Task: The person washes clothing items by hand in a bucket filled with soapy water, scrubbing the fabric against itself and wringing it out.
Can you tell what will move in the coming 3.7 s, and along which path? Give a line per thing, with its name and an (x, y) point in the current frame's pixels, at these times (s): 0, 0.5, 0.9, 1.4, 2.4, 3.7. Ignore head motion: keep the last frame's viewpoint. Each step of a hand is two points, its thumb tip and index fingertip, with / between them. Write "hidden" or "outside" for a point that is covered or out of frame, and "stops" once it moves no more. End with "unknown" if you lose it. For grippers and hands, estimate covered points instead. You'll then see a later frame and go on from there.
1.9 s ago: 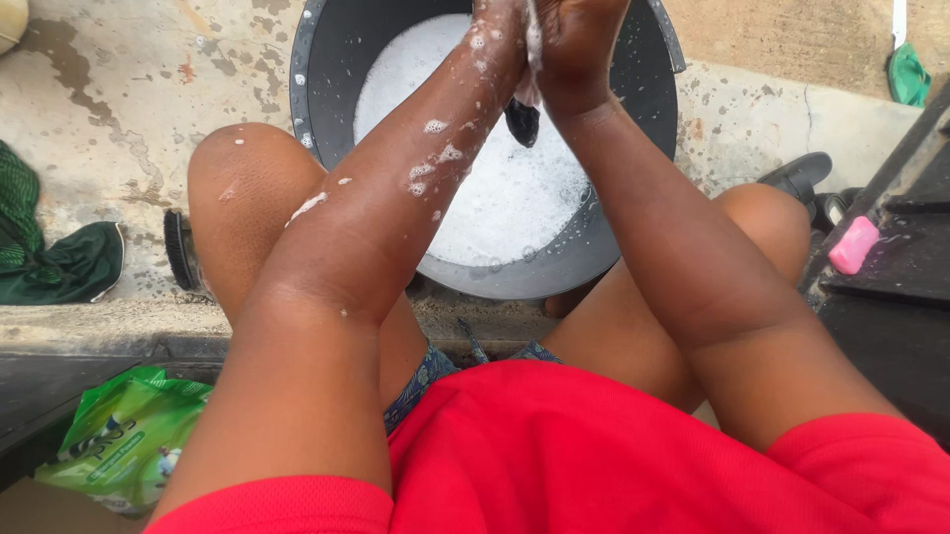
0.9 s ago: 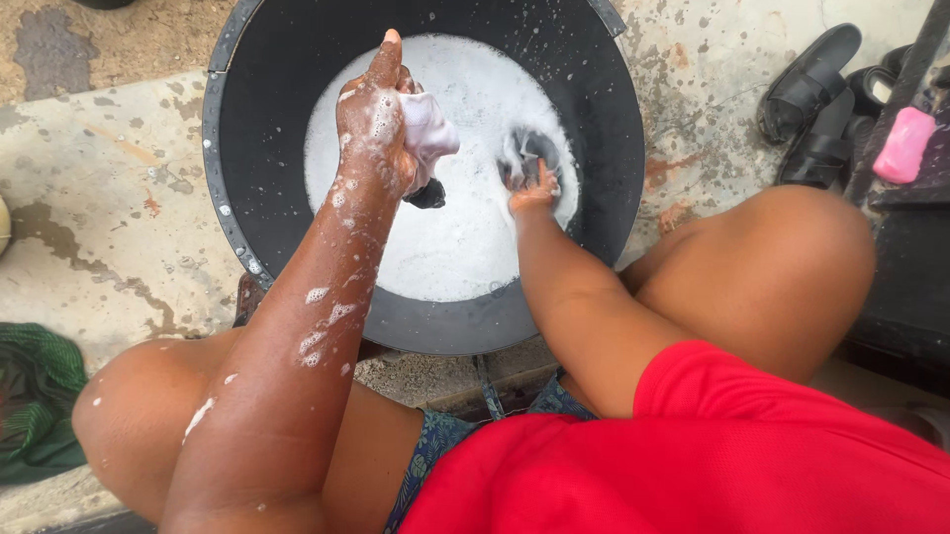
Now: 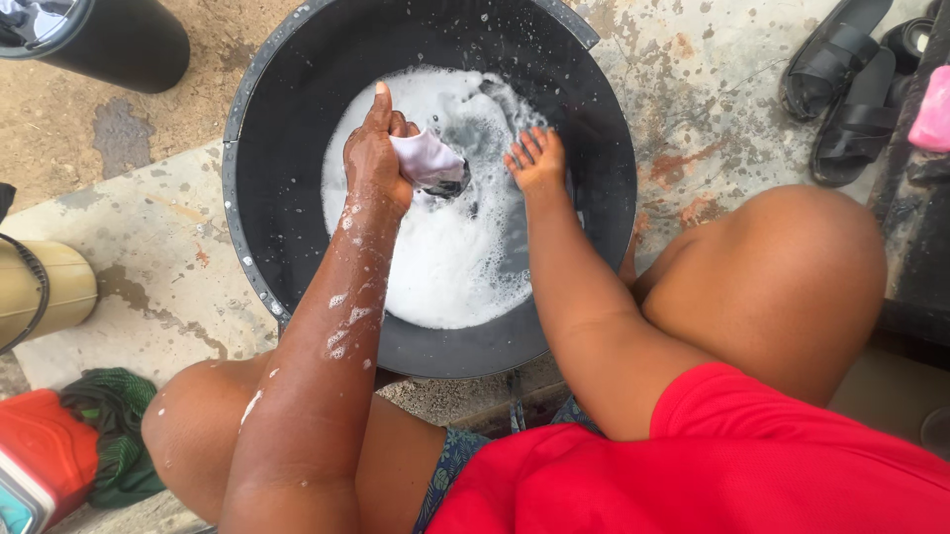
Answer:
white sock with black trim: (429, 160) (424, 156) (434, 156) (343, 98) (348, 181) (383, 134)
left hand: (375, 83)/(388, 131) (377, 93)/(398, 132) (378, 78)/(410, 97) (151, 33)/(208, 77) (343, 80)/(378, 104) (278, 74)/(338, 84)
right hand: (551, 129)/(531, 124) (505, 105)/(492, 124) (406, 135)/(395, 98) (446, 187)/(449, 160) (318, 141)/(353, 153) (357, 105)/(367, 73)

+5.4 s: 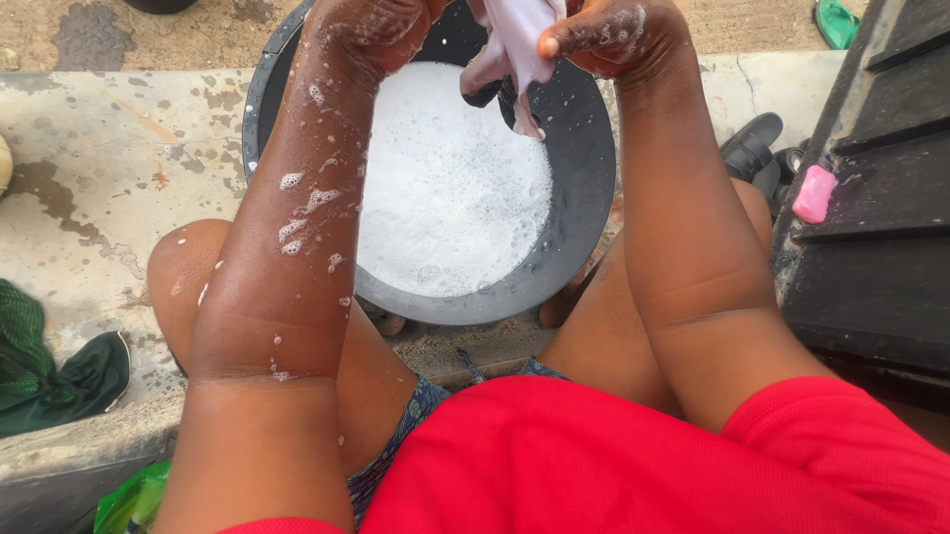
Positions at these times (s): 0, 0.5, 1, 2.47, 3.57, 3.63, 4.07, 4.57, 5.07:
white sock with black trim: (512, 47) (497, 59) (535, 50) (536, 23) (457, 45) (474, 30) (474, 22) (482, 20) (485, 138)
left hand: outside outside/(476, 15) (547, 68)/(523, 36) (518, 12)/(532, 32) unknown

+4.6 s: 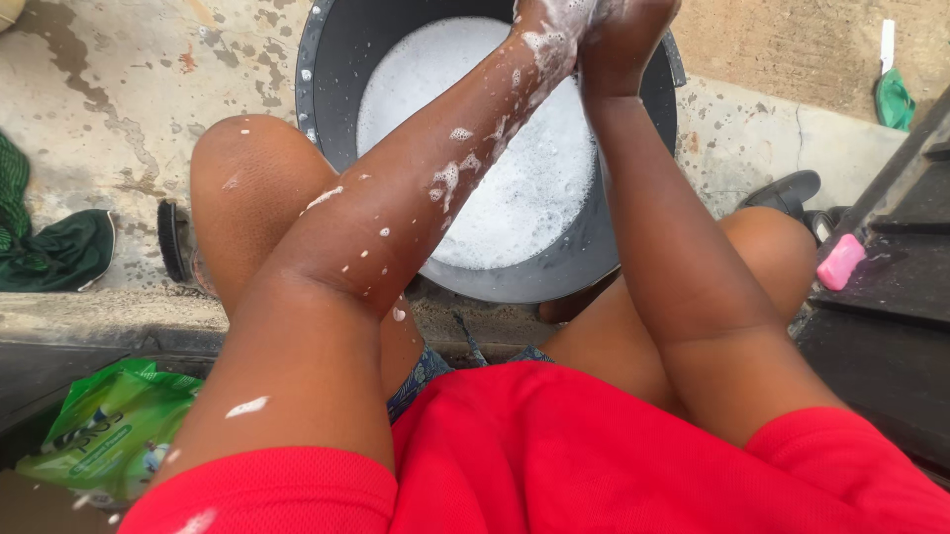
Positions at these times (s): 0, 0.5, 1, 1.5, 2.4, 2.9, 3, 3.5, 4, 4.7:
white sock with black trim: (585, 18) (534, 138) (493, 211) (487, 159) (491, 127) (485, 137) (485, 139) (481, 149) (461, 168) (480, 139)
left hand: (598, 38)/(597, 18) (530, 136)/(533, 124) (477, 190)/(476, 193) (473, 141)/(478, 142) (461, 99)/(477, 104) (471, 138)/(490, 149) (473, 136)/(489, 146) (453, 145)/(461, 151) (467, 155)/(475, 163) (438, 155)/(452, 157)
right hand: outside (565, 139)/(552, 129) (493, 167)/(490, 179) (486, 108)/(492, 127) (505, 107)/(489, 135) (468, 122)/(484, 139) (449, 144)/(453, 147) (485, 123)/(507, 127) (449, 175)/(449, 153) (484, 150)/(496, 128)

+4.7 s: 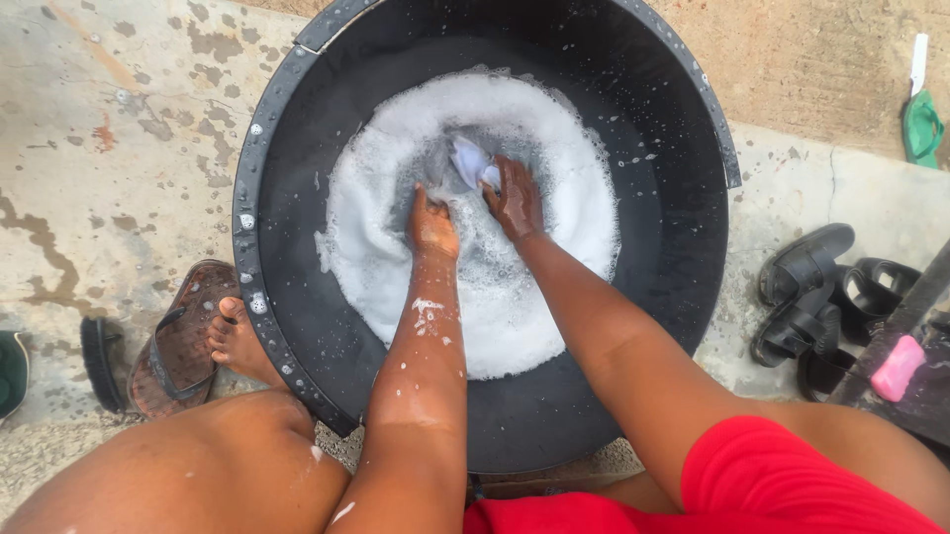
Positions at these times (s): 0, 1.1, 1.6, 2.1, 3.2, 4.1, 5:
white sock with black trim: (472, 165) (458, 178) (443, 202) (468, 193) hidden (694, 248) (736, 220)
left hand: (415, 183)/(434, 179) (435, 186)/(432, 195) (426, 162)/(461, 186) (440, 202)/(438, 205) (664, 135)/(647, 197) (684, 133)/(673, 185) (774, 108)/(757, 152)
right hand: (478, 183)/(495, 155) (476, 198)/(485, 163) (447, 167)/(461, 187) (481, 171)/(496, 149) (734, 250)/(723, 258) (846, 209)/(736, 214) (856, 168)/(810, 175)

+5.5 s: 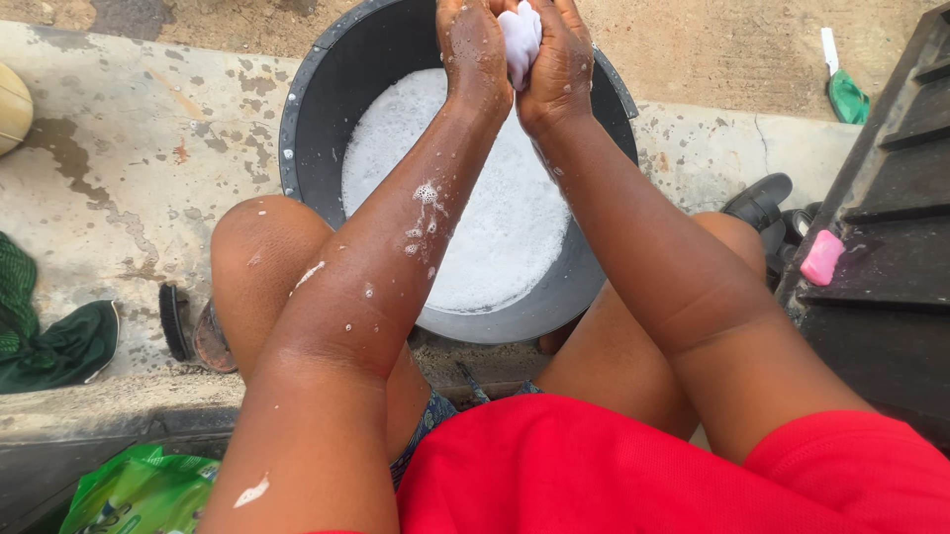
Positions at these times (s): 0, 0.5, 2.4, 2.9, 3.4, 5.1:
white sock with black trim: (520, 40) (521, 36) (544, 49) (536, 100) (565, 59) (556, 102)
left hand: outside (516, 23)/outside (532, 47)/(504, 4) (569, 55)/(540, 18) outside (563, 85)/(520, 98)
right hand: outside (530, 3)/outside (554, 61)/(574, 50) unknown

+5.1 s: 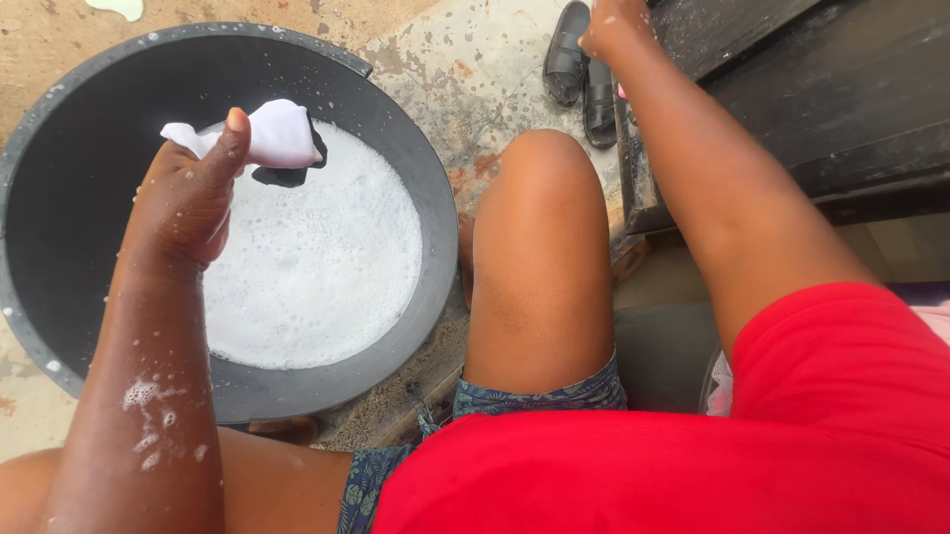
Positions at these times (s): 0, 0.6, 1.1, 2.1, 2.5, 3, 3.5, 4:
white sock with black trim: (267, 139) (218, 145) (228, 211) (277, 233) (312, 255) (289, 228) (256, 236) (281, 217)
pink soap bar: (620, 89) (416, 93) (223, 96) (262, 211) (304, 215) (280, 248) (323, 269) (294, 234)
left hand: (244, 129)/(236, 157) (214, 122)/(233, 146) (224, 200)/(218, 207) (261, 239)/(299, 224) (300, 242)/(338, 223) (233, 254)/(296, 233) (179, 257)/(230, 212) (274, 235)/(310, 230)
right hand: (592, 62)/(616, 24) (626, 65)/(627, 43) (249, 135)/(236, 130) (251, 203)/(266, 218) (296, 220)/(306, 197) (273, 259)/(279, 227) (315, 281)/(305, 259) (265, 255)/(275, 241)

